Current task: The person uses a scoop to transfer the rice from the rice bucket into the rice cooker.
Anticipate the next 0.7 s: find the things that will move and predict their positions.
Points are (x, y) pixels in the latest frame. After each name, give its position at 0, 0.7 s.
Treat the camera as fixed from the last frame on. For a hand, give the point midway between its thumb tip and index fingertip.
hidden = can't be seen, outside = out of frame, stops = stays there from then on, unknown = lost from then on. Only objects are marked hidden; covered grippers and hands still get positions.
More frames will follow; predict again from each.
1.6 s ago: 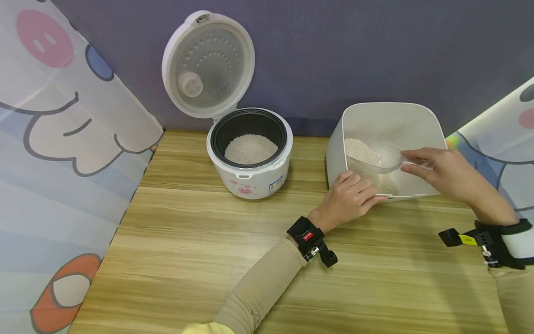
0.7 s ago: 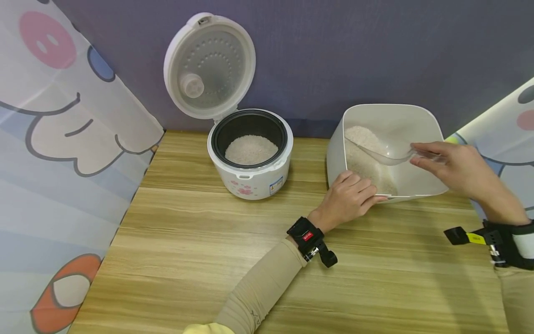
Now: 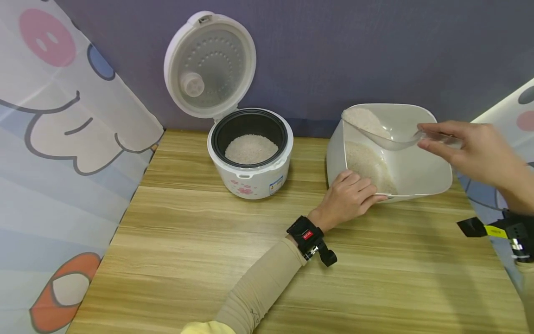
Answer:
clear plastic scoop: (402, 136) (342, 113)
right hand: (429, 135) (360, 108)

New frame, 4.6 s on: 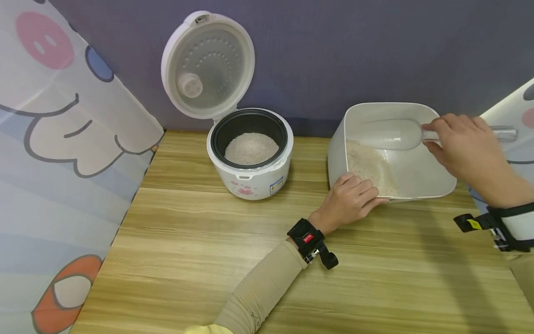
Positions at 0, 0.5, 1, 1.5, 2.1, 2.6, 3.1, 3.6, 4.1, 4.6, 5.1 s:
clear plastic scoop: (411, 135) (396, 137) (381, 140) (376, 152) (377, 158) (377, 165) (376, 171) (378, 172) (381, 171) (388, 167) (391, 160)
white rice bucket: (391, 153) (391, 153) (386, 151) (378, 148) (379, 153) stops
left hand: (384, 200) (385, 199) (383, 197) (373, 188) (374, 187) (375, 186) (377, 186) (380, 187) stops
right hand: (436, 135) (414, 122) (390, 127) (388, 141) (392, 157) (389, 169) (389, 176) (388, 180) (393, 173) (405, 165) (413, 160)

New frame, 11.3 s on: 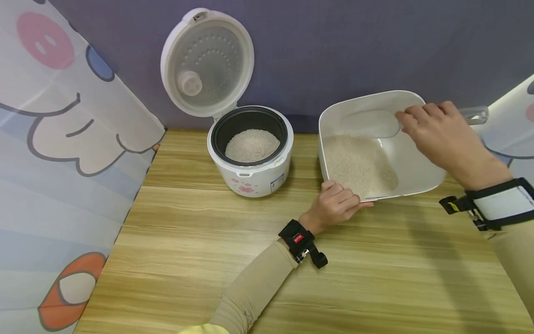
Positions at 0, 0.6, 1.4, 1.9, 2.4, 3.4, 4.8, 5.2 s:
clear plastic scoop: (390, 123) (389, 127) (382, 134) (390, 143) (400, 154) (396, 170) (379, 174) (373, 173)
white rice bucket: (380, 147) (387, 151) (388, 156) (386, 153) (390, 153) (392, 155) (388, 153) (386, 151)
right hand: (410, 118) (409, 119) (399, 125) (412, 131) (426, 143) (416, 168) (390, 173) (385, 173)

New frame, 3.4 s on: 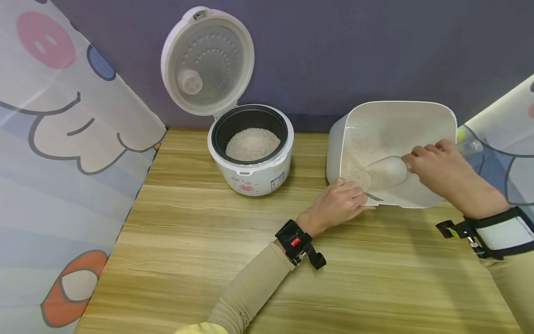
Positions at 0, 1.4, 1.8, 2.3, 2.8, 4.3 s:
clear plastic scoop: (397, 169) (380, 173) (373, 171) (372, 168) (377, 160) (390, 152)
white rice bucket: (393, 154) (389, 151) (387, 149) (386, 148) (381, 145) (380, 144)
right hand: (417, 167) (390, 172) (386, 172) (384, 167) (392, 161) (413, 151)

